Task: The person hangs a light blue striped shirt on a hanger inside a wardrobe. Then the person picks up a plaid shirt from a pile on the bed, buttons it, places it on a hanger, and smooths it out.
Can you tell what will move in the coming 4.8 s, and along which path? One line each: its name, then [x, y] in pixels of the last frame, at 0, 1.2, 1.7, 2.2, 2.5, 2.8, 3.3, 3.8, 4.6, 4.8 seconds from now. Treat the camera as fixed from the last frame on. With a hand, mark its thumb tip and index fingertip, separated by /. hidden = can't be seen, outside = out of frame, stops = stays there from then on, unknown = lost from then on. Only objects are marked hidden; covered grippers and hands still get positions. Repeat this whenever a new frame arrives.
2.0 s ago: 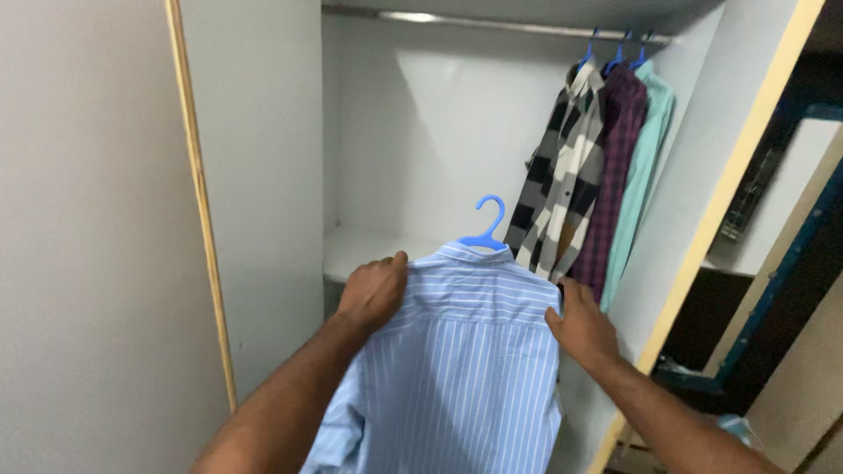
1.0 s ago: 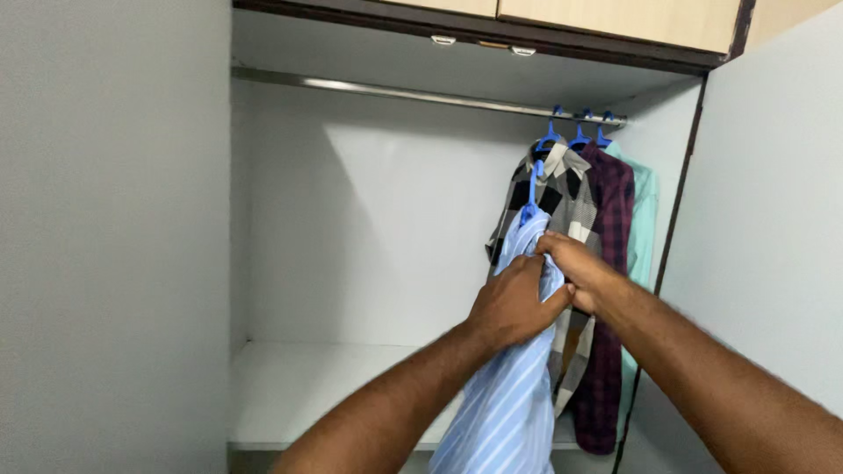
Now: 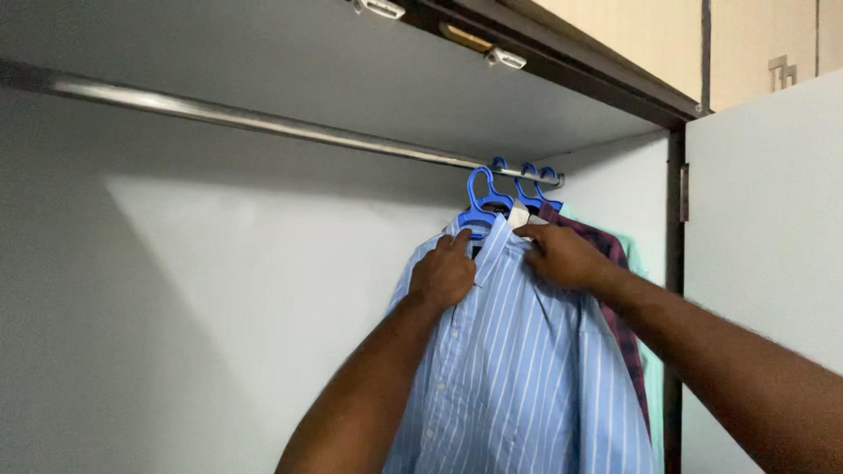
light blue striped shirt: [520, 362] [501, 316] [500, 324] [500, 317] [496, 324] [495, 329] [498, 336] [502, 339] [451, 316] [451, 316]
blue plastic hanger: [476, 215] [455, 180] [452, 179] [441, 180] [439, 189] [438, 194] [444, 205] [453, 191] stops
left hand: [466, 259]/[463, 232] [477, 222]/[469, 218] [477, 233]/[472, 237] [478, 232]/[474, 238] [468, 238]/[465, 241] [464, 239]/[464, 238] [459, 255]/[464, 239] [462, 256]/[461, 234] [565, 277]/[555, 260] [651, 301]/[638, 282]
right hand: [530, 256]/[518, 233] [521, 211]/[513, 190] [529, 226]/[511, 197] [518, 223]/[514, 191] [525, 223]/[507, 199] [519, 220]/[503, 202] [520, 236]/[507, 211] [533, 244]/[538, 210] [638, 334]/[644, 299] [743, 375]/[748, 332]

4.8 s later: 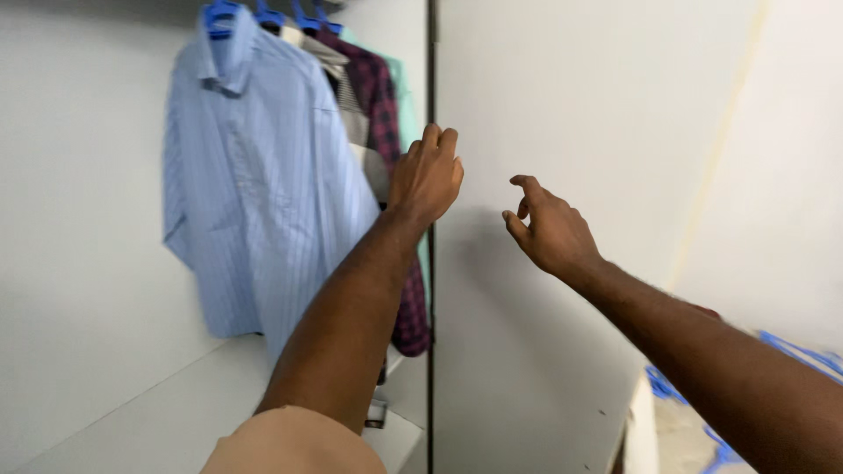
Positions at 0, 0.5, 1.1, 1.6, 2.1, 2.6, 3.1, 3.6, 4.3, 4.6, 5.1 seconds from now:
left hand: [456, 163]/[447, 146] [735, 182]/[742, 153] outside outside outside outside outside outside outside outside outside
right hand: [509, 217]/[518, 184] [740, 330]/[753, 292] outside unknown

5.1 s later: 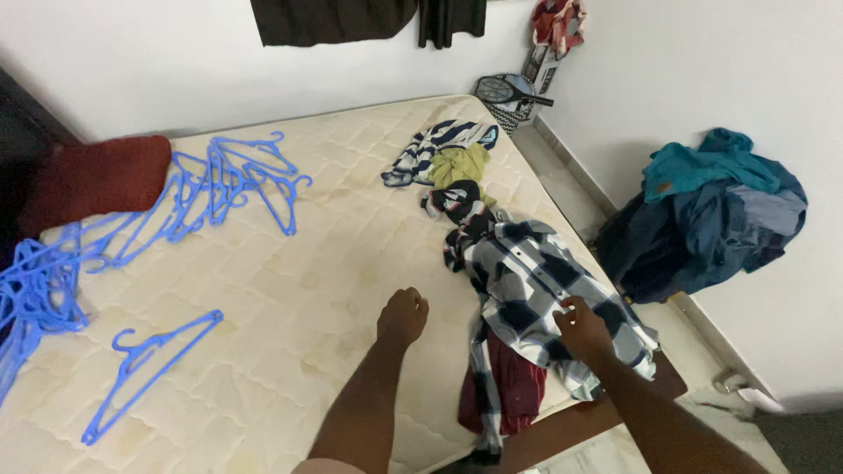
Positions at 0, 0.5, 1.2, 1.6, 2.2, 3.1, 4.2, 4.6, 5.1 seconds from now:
navy, grey and white plaid shirt: [543, 292] [543, 292] [543, 292] [556, 289] [570, 288] [644, 377] outside outside outside
left hand: [425, 300]/[417, 302] [445, 312]/[438, 315] [474, 273]/[468, 273] [478, 246]/[468, 245] [534, 257]/[537, 258] [622, 207]/[612, 153] unknown
right hand: [555, 315]/[565, 304] [562, 320]/[567, 312] [551, 242]/[553, 236] [537, 227]/[537, 213] [557, 236]/[538, 221] outside outside outside outside

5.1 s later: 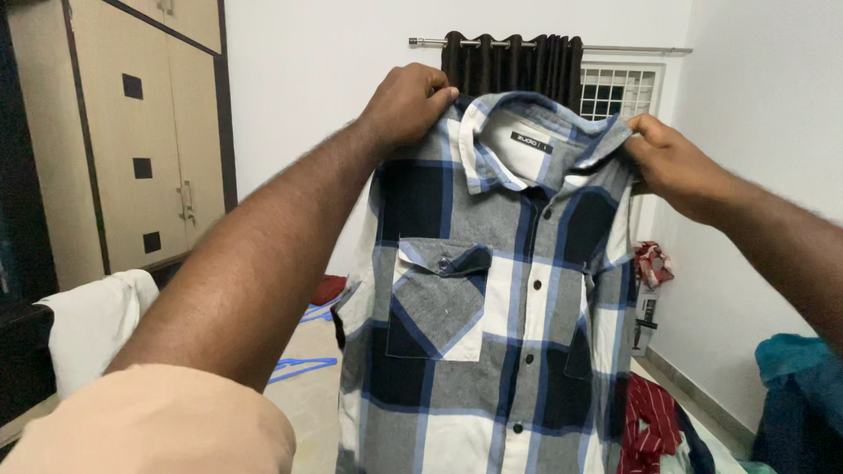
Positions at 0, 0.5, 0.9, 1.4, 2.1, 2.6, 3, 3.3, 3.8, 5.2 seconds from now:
navy, grey and white plaid shirt: [507, 303] [491, 310] [486, 309] [492, 340] [536, 325] [565, 253] [548, 251] [543, 250] [597, 309] [494, 262]
left hand: [455, 91]/[448, 103] [436, 147]/[428, 161] [436, 175]/[428, 186] [449, 254]/[432, 253] [451, 145]/[444, 146] [449, 60]/[445, 61] [433, 55]/[420, 69] [430, 66]/[417, 77] [594, 129]/[573, 156] [497, 18]/[489, 13]
right hand: [622, 135]/[610, 147] [590, 168]/[589, 158] [548, 218]/[558, 205] [557, 258]/[559, 263] [664, 168]/[661, 175] [724, 88]/[727, 100] [705, 87]/[712, 100] [689, 97]/[696, 115] [666, 109]/[668, 128] [556, 241]/[553, 239]

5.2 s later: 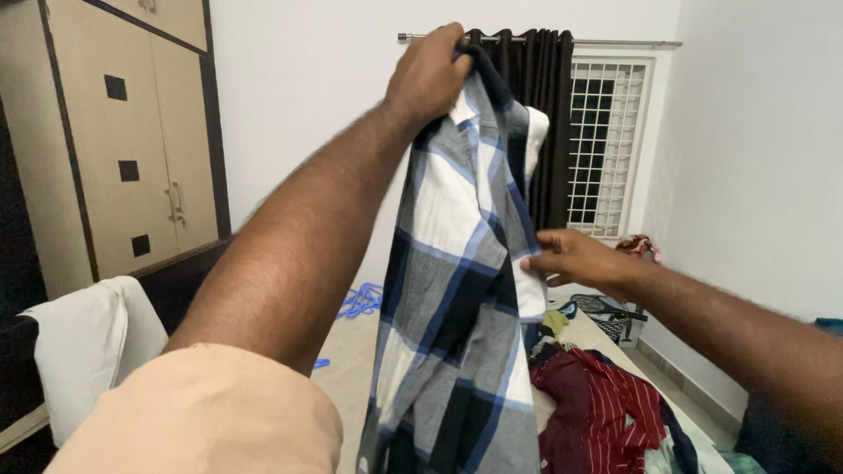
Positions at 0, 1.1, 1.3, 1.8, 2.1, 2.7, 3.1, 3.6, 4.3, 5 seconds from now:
navy, grey and white plaid shirt: [461, 283] [531, 313] [589, 344] [552, 310] [503, 305] [467, 293] [461, 313] [463, 343] [453, 403] [448, 432]
left hand: [466, 58]/[459, 52] [484, 147]/[472, 154] [603, 221]/[588, 228] [572, 123]/[580, 105] [545, 116]/[543, 96] [455, 86]/[439, 78] [423, 142]/[407, 154] [412, 187]/[400, 200] [392, 314]/[388, 314] [397, 382]/[389, 368]
right hand: [521, 259]/[521, 254] [635, 134]/[623, 138] [621, 125]/[605, 131] [571, 105]/[559, 111] [549, 97]/[538, 111] [509, 237]/[506, 223] [557, 200]/[546, 206] [550, 262]/[550, 237] [494, 327]/[503, 331] [467, 380]/[476, 363]

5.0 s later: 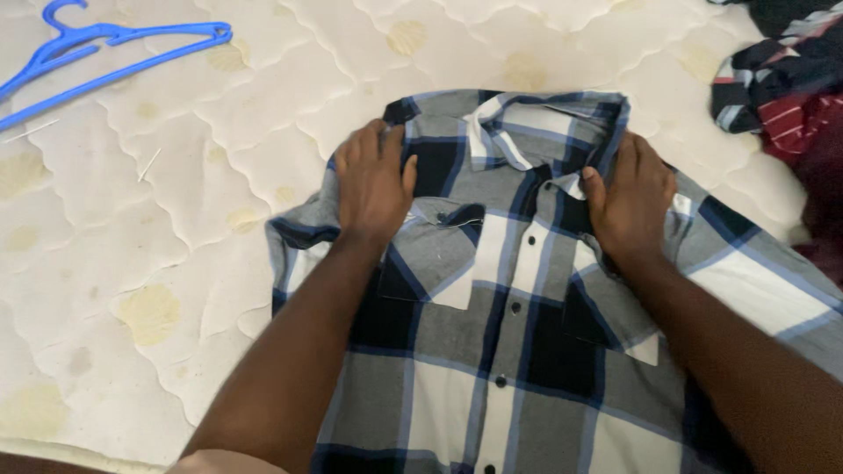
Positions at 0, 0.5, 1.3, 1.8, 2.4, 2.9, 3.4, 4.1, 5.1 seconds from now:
navy, grey and white plaid shirt: [514, 303] [508, 304] [502, 311] [503, 297] [498, 305] [495, 308] [493, 309] [505, 325] [515, 431]
left hand: [412, 162]/[395, 125] [409, 169]/[403, 127] [404, 176]/[398, 134] [407, 177]/[401, 136] [437, 192]/[433, 169] [518, 212]/[516, 204] [516, 216]/[514, 209] [370, 289]/[352, 265] [312, 465]/[307, 453]
right hand: [584, 177]/[624, 136] [576, 178]/[613, 143] [571, 184]/[606, 150] [571, 182]/[608, 145] [565, 202]/[579, 179] [543, 221]/[534, 211] [521, 223]/[524, 219] [604, 352]/[620, 314] outside

